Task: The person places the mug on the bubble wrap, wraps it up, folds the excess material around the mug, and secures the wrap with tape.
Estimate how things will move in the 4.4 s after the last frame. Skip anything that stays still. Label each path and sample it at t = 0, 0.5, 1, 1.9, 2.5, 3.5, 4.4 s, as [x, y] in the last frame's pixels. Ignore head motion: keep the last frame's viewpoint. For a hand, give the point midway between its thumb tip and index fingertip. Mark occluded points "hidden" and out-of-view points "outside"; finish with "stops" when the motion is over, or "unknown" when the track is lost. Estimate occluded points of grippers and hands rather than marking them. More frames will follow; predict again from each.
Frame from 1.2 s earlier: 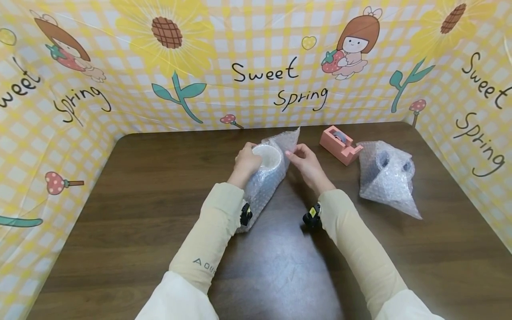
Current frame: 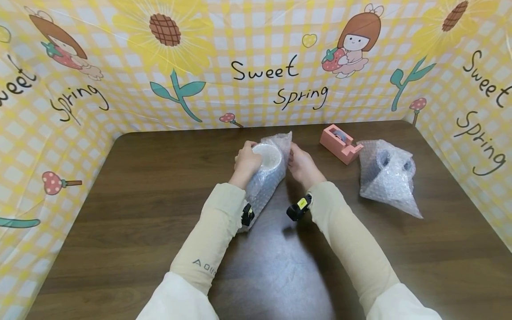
bubble wrap sheet: [266, 180] [264, 181] [261, 181] [263, 183] [263, 183] [252, 193] [255, 184]
left hand: [249, 150] [248, 149] [248, 147] [257, 143] [256, 146] [223, 196] unknown

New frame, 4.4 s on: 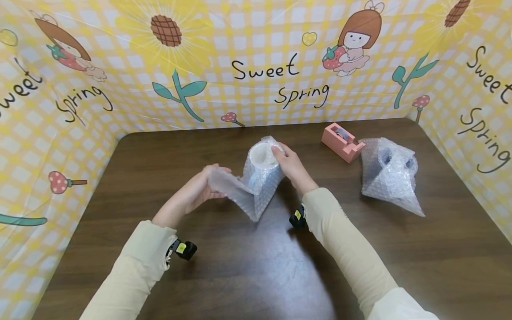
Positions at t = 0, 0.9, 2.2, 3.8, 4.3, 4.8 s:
bubble wrap sheet: [256, 183] [263, 176] [266, 176] stops
pink tape dispenser: [342, 142] [342, 142] [342, 142] [332, 137] [338, 142] [338, 142]
right hand: [267, 144] [265, 144] [267, 146] [326, 131] [343, 139] [340, 147]

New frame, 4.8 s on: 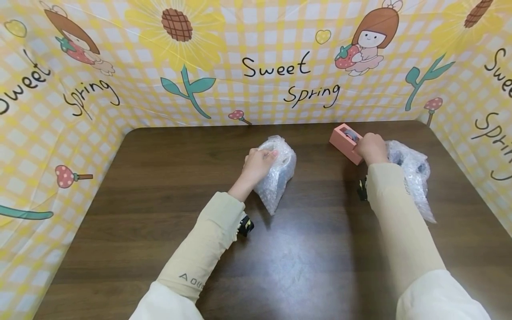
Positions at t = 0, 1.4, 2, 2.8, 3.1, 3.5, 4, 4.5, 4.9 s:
pink tape dispenser: [347, 143] [345, 147] [345, 148] [339, 148] stops

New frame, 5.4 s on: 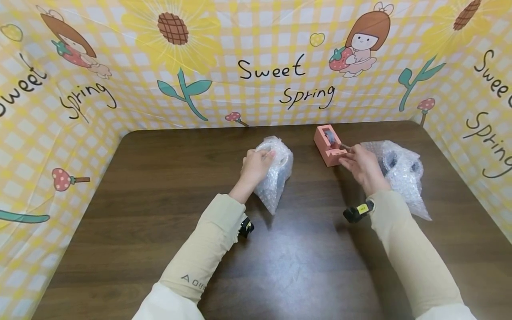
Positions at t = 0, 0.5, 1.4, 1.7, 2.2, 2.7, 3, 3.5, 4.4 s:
piece of clear tape: hidden hidden hidden hidden hidden hidden hidden [337, 163] [282, 155]
right hand: [339, 150] [341, 158] [339, 158] [341, 157] [334, 161] [334, 161] [334, 160] [333, 166] [283, 152]

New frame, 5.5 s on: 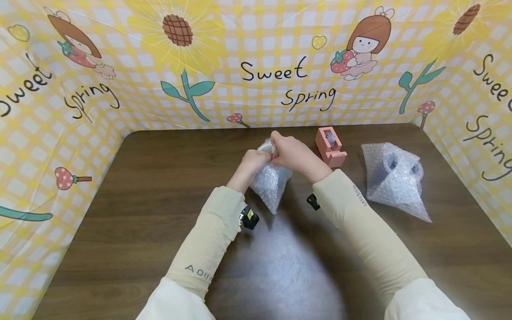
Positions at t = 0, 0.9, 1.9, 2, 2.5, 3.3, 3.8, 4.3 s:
piece of clear tape: [272, 155] [278, 153] [280, 145] [280, 145] [281, 148] stops
right hand: [264, 157] [270, 156] [277, 144] stops

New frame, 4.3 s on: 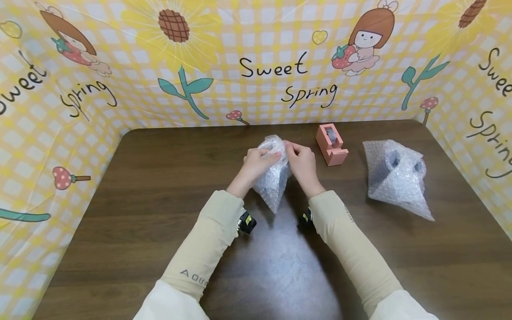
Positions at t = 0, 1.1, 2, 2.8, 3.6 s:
left hand: [269, 157] [267, 152] [266, 159] [262, 156] [257, 151]

